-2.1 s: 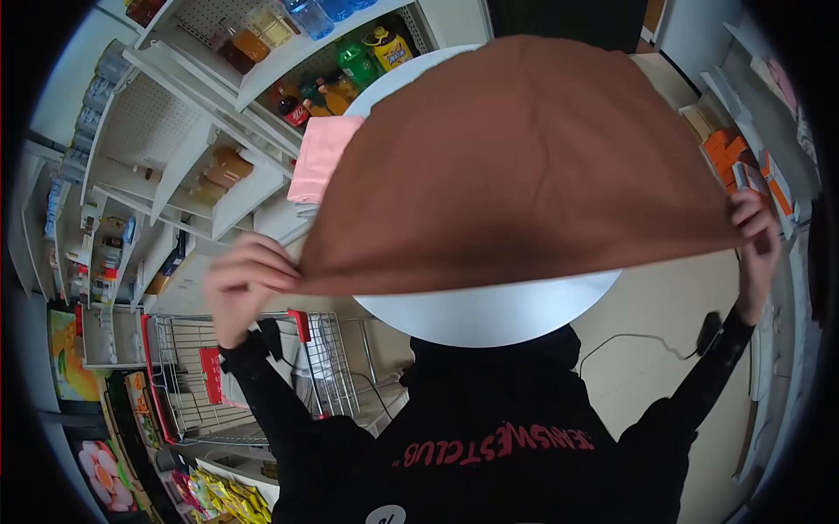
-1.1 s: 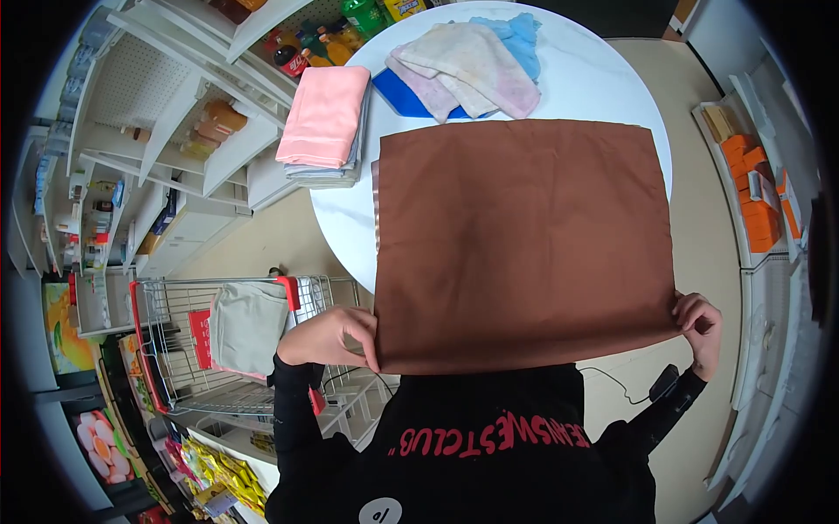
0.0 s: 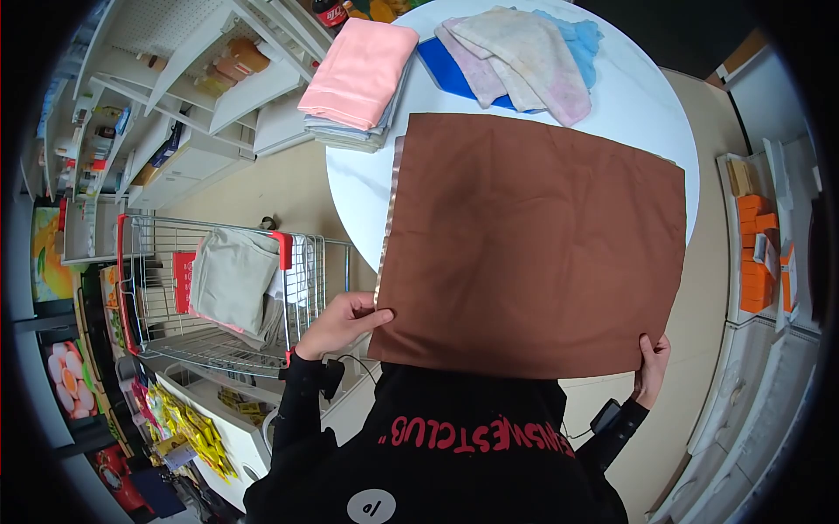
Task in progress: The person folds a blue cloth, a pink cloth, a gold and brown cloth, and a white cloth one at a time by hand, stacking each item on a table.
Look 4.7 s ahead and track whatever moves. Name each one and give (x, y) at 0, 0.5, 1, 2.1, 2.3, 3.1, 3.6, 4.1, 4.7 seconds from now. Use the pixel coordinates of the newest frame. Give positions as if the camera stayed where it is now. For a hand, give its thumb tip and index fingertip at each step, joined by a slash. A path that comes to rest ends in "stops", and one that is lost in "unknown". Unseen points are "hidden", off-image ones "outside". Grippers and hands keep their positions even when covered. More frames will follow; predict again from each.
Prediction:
brown and gold cloth: (530, 246) (529, 250) (528, 255) (525, 258) (526, 259) (523, 274) (529, 259) (541, 214) (532, 211)
left hand: (389, 314)/(393, 318) (388, 311)/(396, 304) (393, 305)/(406, 295) (394, 347)/(399, 345) (388, 355)/(393, 356) (357, 369)/(360, 368) (342, 310)/(354, 298) (397, 208)/(394, 176) (395, 213)/(392, 166)
right hand: (643, 337)/(641, 325) (656, 323)/(646, 316) (662, 317)/(649, 310) (636, 335)/(625, 336) (639, 344)/(632, 336) (662, 384)/(666, 374) (674, 356)/(675, 341) (676, 215)/(680, 195) (671, 200)/(683, 169)

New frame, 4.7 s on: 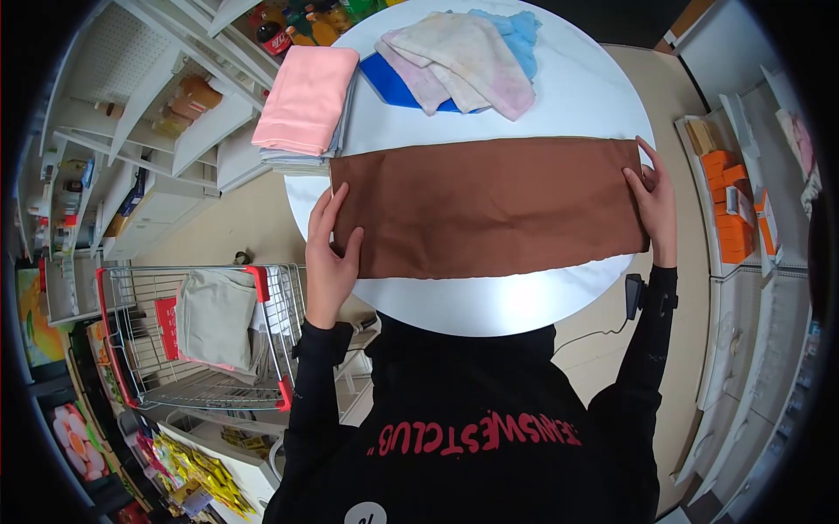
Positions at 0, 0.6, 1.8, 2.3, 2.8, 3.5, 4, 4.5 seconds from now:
brown and gold cloth: (489, 207) (492, 206) (489, 208) (490, 210) (488, 240) (483, 244) (492, 241) (550, 235)
left hand: (357, 231)/(347, 187) (360, 226)/(346, 175) (385, 242)/(370, 198) (363, 232)/(339, 219) (358, 258)/(344, 251) (343, 260)/(349, 242) (370, 243)/(363, 203) (507, 307)/(520, 234)
right hand: (628, 172)/(636, 139) (634, 177)/(643, 143) (598, 230)/(610, 195) (641, 231)/(654, 207) (635, 249)/(641, 229) (609, 257)/(620, 224) (547, 266)/(548, 225) (579, 247)/(564, 220)

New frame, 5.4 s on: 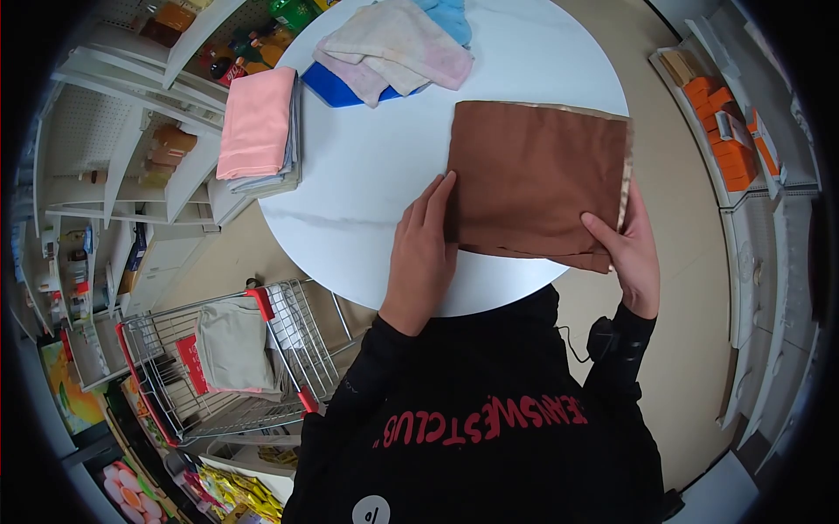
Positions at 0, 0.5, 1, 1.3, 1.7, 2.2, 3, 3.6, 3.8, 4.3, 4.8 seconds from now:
brown and gold cloth: (537, 182) (539, 186) (539, 190) (535, 186) (520, 201) (497, 240) (482, 224) (485, 200) (493, 210) (485, 248) (476, 253)
left hand: (449, 236)/(450, 177) (443, 240)/(463, 198) (453, 255)/(475, 226) (475, 274)/(503, 233) (455, 291)/(484, 257) (444, 337)/(465, 283) (412, 292)/(441, 260) (436, 275)/(463, 246) (420, 250)/(440, 222) (417, 318)/(451, 282) (400, 297)/(430, 264)
right hand: (585, 213)/(611, 159) (592, 229)/(626, 170) (611, 239)/(637, 181) (556, 281)/(543, 244) (570, 279)/(552, 251) (575, 289)/(552, 270) (578, 253)/(564, 241) (511, 273)/(485, 258) (524, 275)/(500, 265) (548, 268)/(533, 241) (544, 278)/(533, 259)

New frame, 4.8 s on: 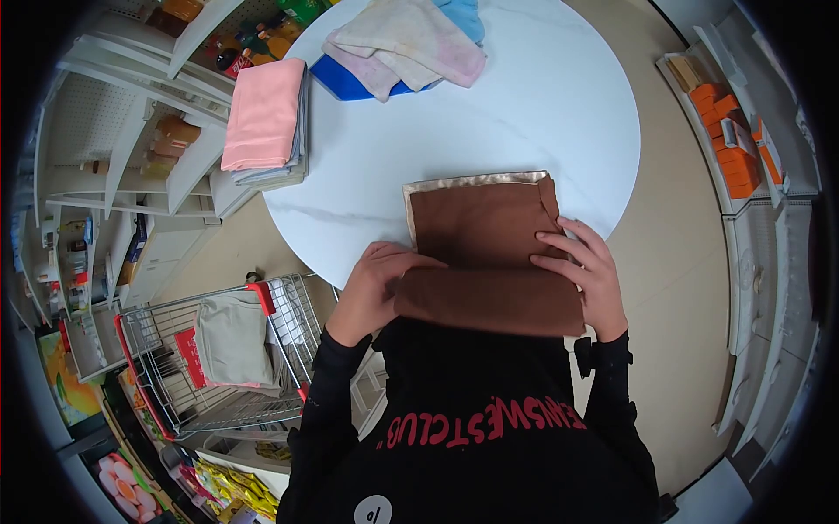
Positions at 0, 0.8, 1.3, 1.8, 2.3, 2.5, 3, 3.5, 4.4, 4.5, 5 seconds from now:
brown and gold cloth: (485, 253) (486, 221) (488, 217) (479, 246) (463, 204) (462, 154) (453, 166) stops
left hand: (407, 295)/(439, 263) (419, 238)/(410, 246) (444, 220)/(434, 167) (453, 241)/(445, 194) (435, 221)/(433, 181) (413, 201)/(431, 157) (413, 227)/(418, 201) (424, 230)/(437, 190) (433, 250)/(440, 187) (433, 250)/(440, 187) (416, 242)/(430, 186)
right hand: (551, 280)/(542, 260) (558, 220)/(571, 223) (551, 218)/(567, 193) (528, 226)/(535, 155) (526, 212)/(521, 122) (544, 178)/(514, 132) (527, 200)/(513, 185) (527, 205)/(511, 182) (529, 162)/(529, 150) (533, 164)/(531, 150) (534, 201)/(523, 150)

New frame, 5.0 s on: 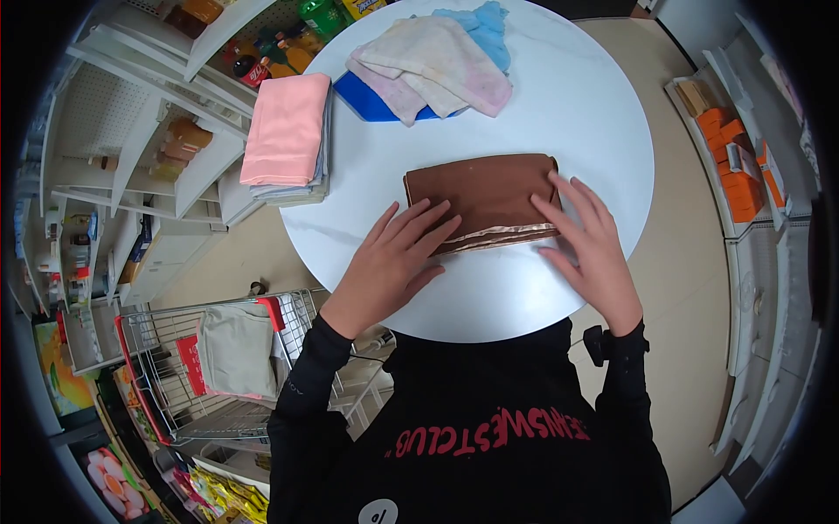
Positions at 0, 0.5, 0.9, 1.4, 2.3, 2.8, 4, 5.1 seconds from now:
brown and gold cloth: (482, 200) (489, 201) (492, 252) (492, 249) (269, 99) (281, 119) (290, 127) (279, 134)
left hand: (439, 271)/(457, 217) (430, 253)/(459, 216) (425, 237)/(430, 204) (422, 230)/(420, 204) (207, 110)/(204, 94) (243, 149)/(228, 139) (311, 88)/(298, 59) (312, 102)/(297, 74)
right hand: (556, 236)/(550, 187) (561, 231)/(545, 202) (547, 215)/(541, 195) (546, 212)/(535, 195) (555, 214)/(544, 186) (550, 208)/(538, 190) (561, 210)/(544, 197) (562, 249)/(550, 238)

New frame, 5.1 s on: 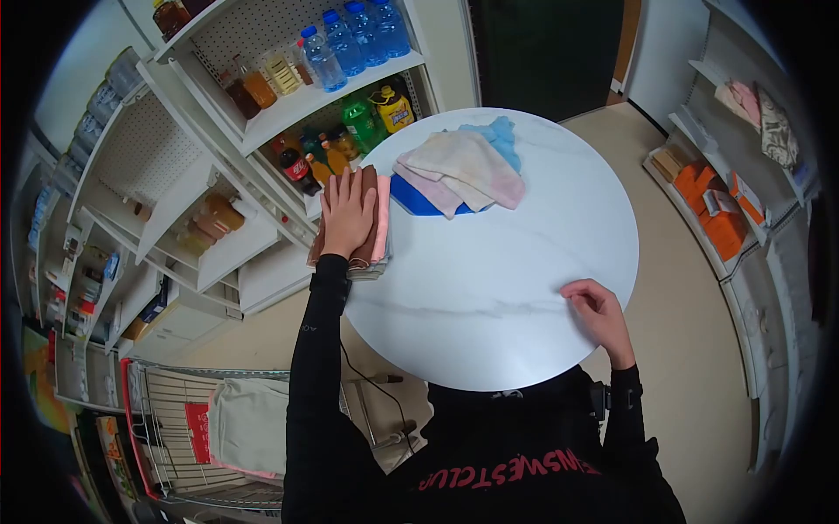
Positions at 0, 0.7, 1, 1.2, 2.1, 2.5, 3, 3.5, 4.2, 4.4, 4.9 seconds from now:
stained white cloth: (464, 168) (464, 168) (464, 168) (464, 168) (539, 262) (504, 245) (523, 291) (516, 211) (507, 320) (502, 315) (506, 307)
left hand: (371, 194)/(358, 169) (368, 193)/(353, 168) (365, 207)/(346, 185) (484, 263)/(474, 221) (546, 190)/(548, 196) (523, 185)/(527, 199) (555, 270)/(551, 267) (434, 163)/(428, 158) (448, 313)/(438, 316) (444, 296)/(424, 305) (479, 319)/(467, 275)
right hand: (576, 298)/(566, 291) (579, 287)/(570, 278) (579, 288)/(570, 280) (577, 293)/(563, 285) (584, 245)/(572, 221) (553, 249)/(548, 200) (563, 275)/(549, 245) (647, 182)/(642, 176) (582, 276)/(575, 266) (570, 263)/(565, 243) (572, 272)/(566, 238)

